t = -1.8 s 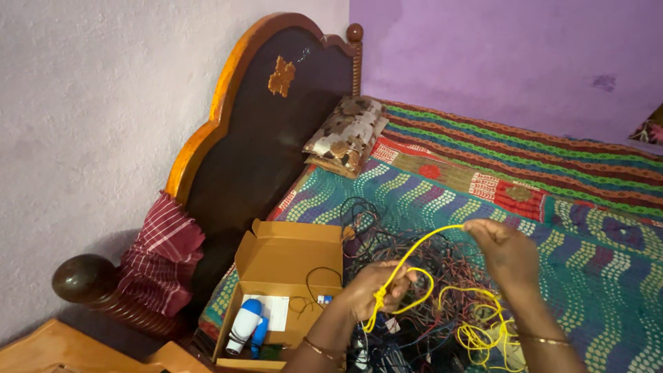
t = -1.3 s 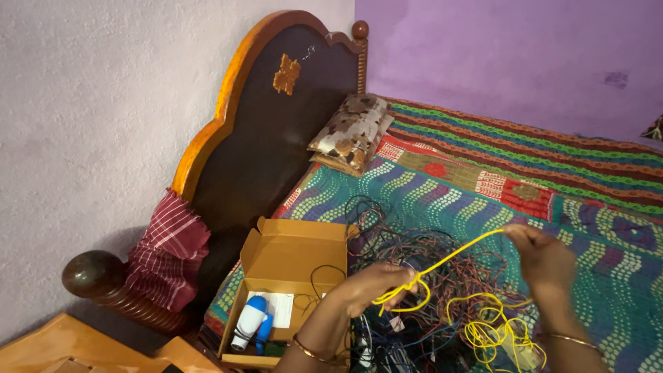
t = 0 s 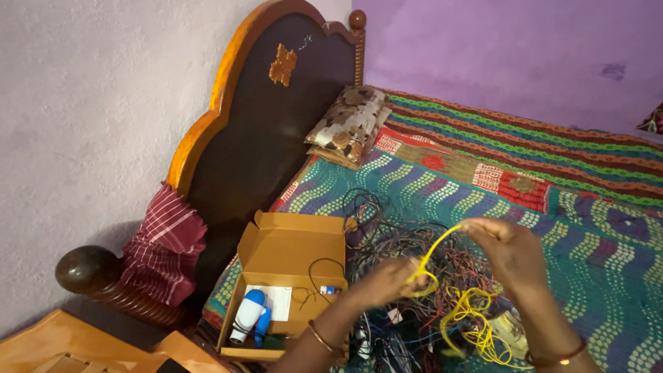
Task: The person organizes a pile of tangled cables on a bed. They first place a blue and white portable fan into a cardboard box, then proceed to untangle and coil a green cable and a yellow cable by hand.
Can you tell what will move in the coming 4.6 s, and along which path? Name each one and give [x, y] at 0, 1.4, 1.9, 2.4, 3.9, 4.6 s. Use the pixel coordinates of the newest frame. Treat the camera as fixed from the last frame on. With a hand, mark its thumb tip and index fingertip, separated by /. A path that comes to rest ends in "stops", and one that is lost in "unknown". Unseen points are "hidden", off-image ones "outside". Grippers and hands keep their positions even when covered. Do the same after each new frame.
yellow cable: [456, 295] [465, 303] [456, 283] [479, 286] [429, 288] [333, 229]
left hand: [421, 263]/[424, 282] [466, 267]/[459, 267] [470, 247]/[474, 258] [438, 258]/[441, 267] [232, 222]/[240, 231] [273, 209]/[286, 218]
right hand: [467, 227]/[465, 225] [450, 277]/[442, 285] [458, 299]/[450, 287] [496, 247]/[481, 253] [624, 272]/[629, 268] [439, 316]/[430, 288]

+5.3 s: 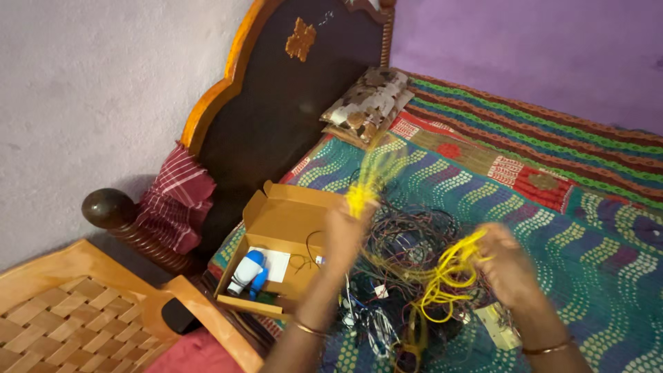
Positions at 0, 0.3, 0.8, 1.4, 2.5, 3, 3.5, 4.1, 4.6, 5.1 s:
yellow cable: [445, 264] [470, 269] [448, 255] [415, 237] [422, 245] [420, 235] [368, 209] [350, 181] [352, 283] [387, 196]
left hand: [374, 206]/[366, 207] [435, 248]/[430, 249] [468, 260]/[464, 254] [303, 198]/[308, 197] [417, 211]/[422, 210] [237, 178]/[250, 176] [277, 144]/[294, 144] [282, 111]/[289, 110] [98, 203]/[122, 208] [354, 133]/[365, 132]
right hand: [498, 233]/[489, 228] [517, 226]/[511, 223] [482, 229]/[478, 223] [617, 268]/[617, 260] [424, 266]/[420, 265] [578, 271]/[573, 262] [506, 268]/[504, 268] [470, 286]/[453, 280] [624, 265]/[612, 259] [419, 335]/[439, 309]

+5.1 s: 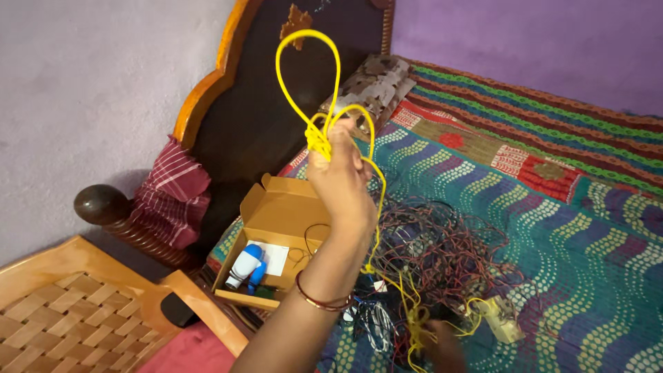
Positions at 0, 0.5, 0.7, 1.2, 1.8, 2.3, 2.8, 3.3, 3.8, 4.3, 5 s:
yellow cable: [378, 192] [411, 153] [321, 135] [449, 282] [438, 320] [438, 274] [439, 290] [411, 244] [441, 221] [415, 239] [377, 263]
left hand: [335, 128]/[348, 126] [338, 72]/[369, 66] [181, 57]/[206, 33] [400, 243]/[397, 241] [452, 279]/[460, 285] [423, 267]/[412, 264] [364, 211]/[361, 211] [410, 200]/[415, 215] [365, 215]/[366, 229] [397, 209]/[391, 235] [350, 189]/[357, 204]
right hand: [413, 332]/[435, 306] [395, 320]/[404, 313] [433, 294]/[427, 290] [493, 241]/[489, 257] [461, 234]/[461, 256] [546, 258]/[541, 272] unknown

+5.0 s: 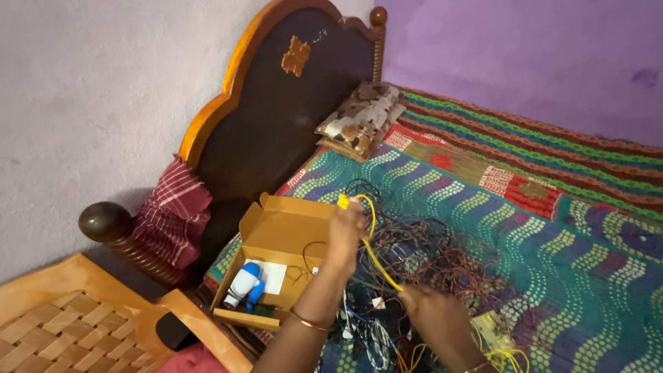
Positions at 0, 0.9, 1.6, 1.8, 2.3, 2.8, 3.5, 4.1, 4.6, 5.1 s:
yellow cable: [383, 271] [430, 265] [376, 282] [430, 301] [410, 246] [407, 232] [419, 285] [395, 237] [431, 281] [431, 287]
left hand: [357, 201]/[363, 215] [426, 251]/[431, 257] [372, 221]/[378, 240] [402, 249]/[418, 276] [354, 190]/[363, 209] [313, 171]/[327, 186] [414, 248]/[425, 277] [311, 166]/[321, 189] [432, 256]/[426, 260] [450, 286]/[452, 268]
right hand: [405, 295]/[405, 287] [451, 242]/[437, 264] [402, 297]/[401, 289] [423, 247]/[420, 241] [451, 272]/[442, 268] [445, 290]/[442, 283] [448, 222]/[448, 221] [454, 286]/[448, 296] [439, 257]/[429, 268] [425, 294]/[418, 262]

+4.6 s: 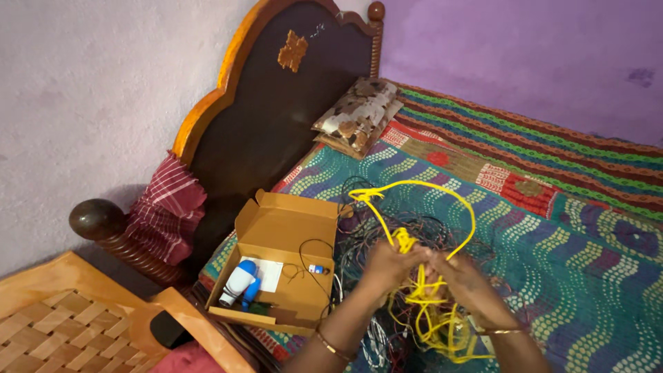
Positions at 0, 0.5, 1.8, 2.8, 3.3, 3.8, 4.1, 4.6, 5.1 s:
yellow cable: [427, 278] [427, 284] [413, 284] [416, 247] [420, 279] [418, 283] [413, 283] [411, 275] [402, 274]
left hand: [428, 252]/[422, 256] [446, 282]/[448, 264] [407, 271]/[407, 272] [345, 222]/[334, 230] [401, 245]/[387, 259] [401, 256]/[395, 261] [387, 245]/[383, 250] [369, 242]/[369, 243] [373, 246]/[370, 249]
right hand: [435, 253]/[425, 264] [421, 290]/[414, 258] [443, 268]/[443, 255] [539, 260]/[531, 257] [448, 280]/[441, 276] [453, 254]/[446, 244] [429, 277]/[430, 264] [475, 269]/[464, 264] [468, 286]/[476, 272]

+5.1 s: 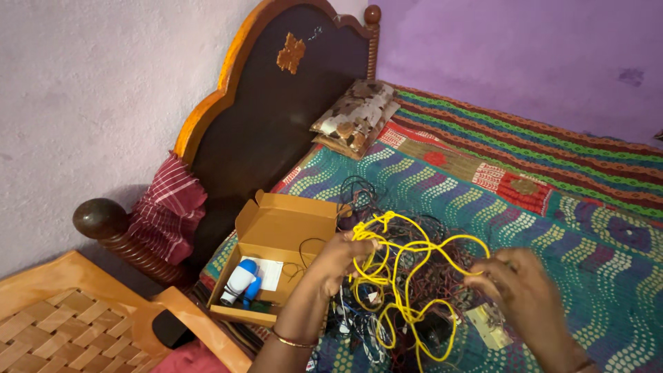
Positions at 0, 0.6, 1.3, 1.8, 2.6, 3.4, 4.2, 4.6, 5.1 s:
yellow cable: [404, 271] [404, 269] [412, 250] [433, 259] [441, 248] [402, 278] [433, 245] [400, 271] [404, 254]
left hand: [376, 244]/[373, 247] [392, 237]/[392, 232] [368, 229]/[368, 234] [359, 241]/[356, 242] [338, 233]/[335, 235] [366, 247]/[364, 249] [307, 211]/[310, 220] [360, 211]/[354, 227] [335, 200]/[343, 218]
right hand: [468, 283]/[476, 269] [454, 278]/[455, 293] [495, 266]/[481, 258] [536, 269]/[524, 260] [625, 254]/[608, 248] [488, 289]/[489, 269] [566, 248]/[554, 245] [479, 270]/[481, 255] [443, 273]/[438, 267]

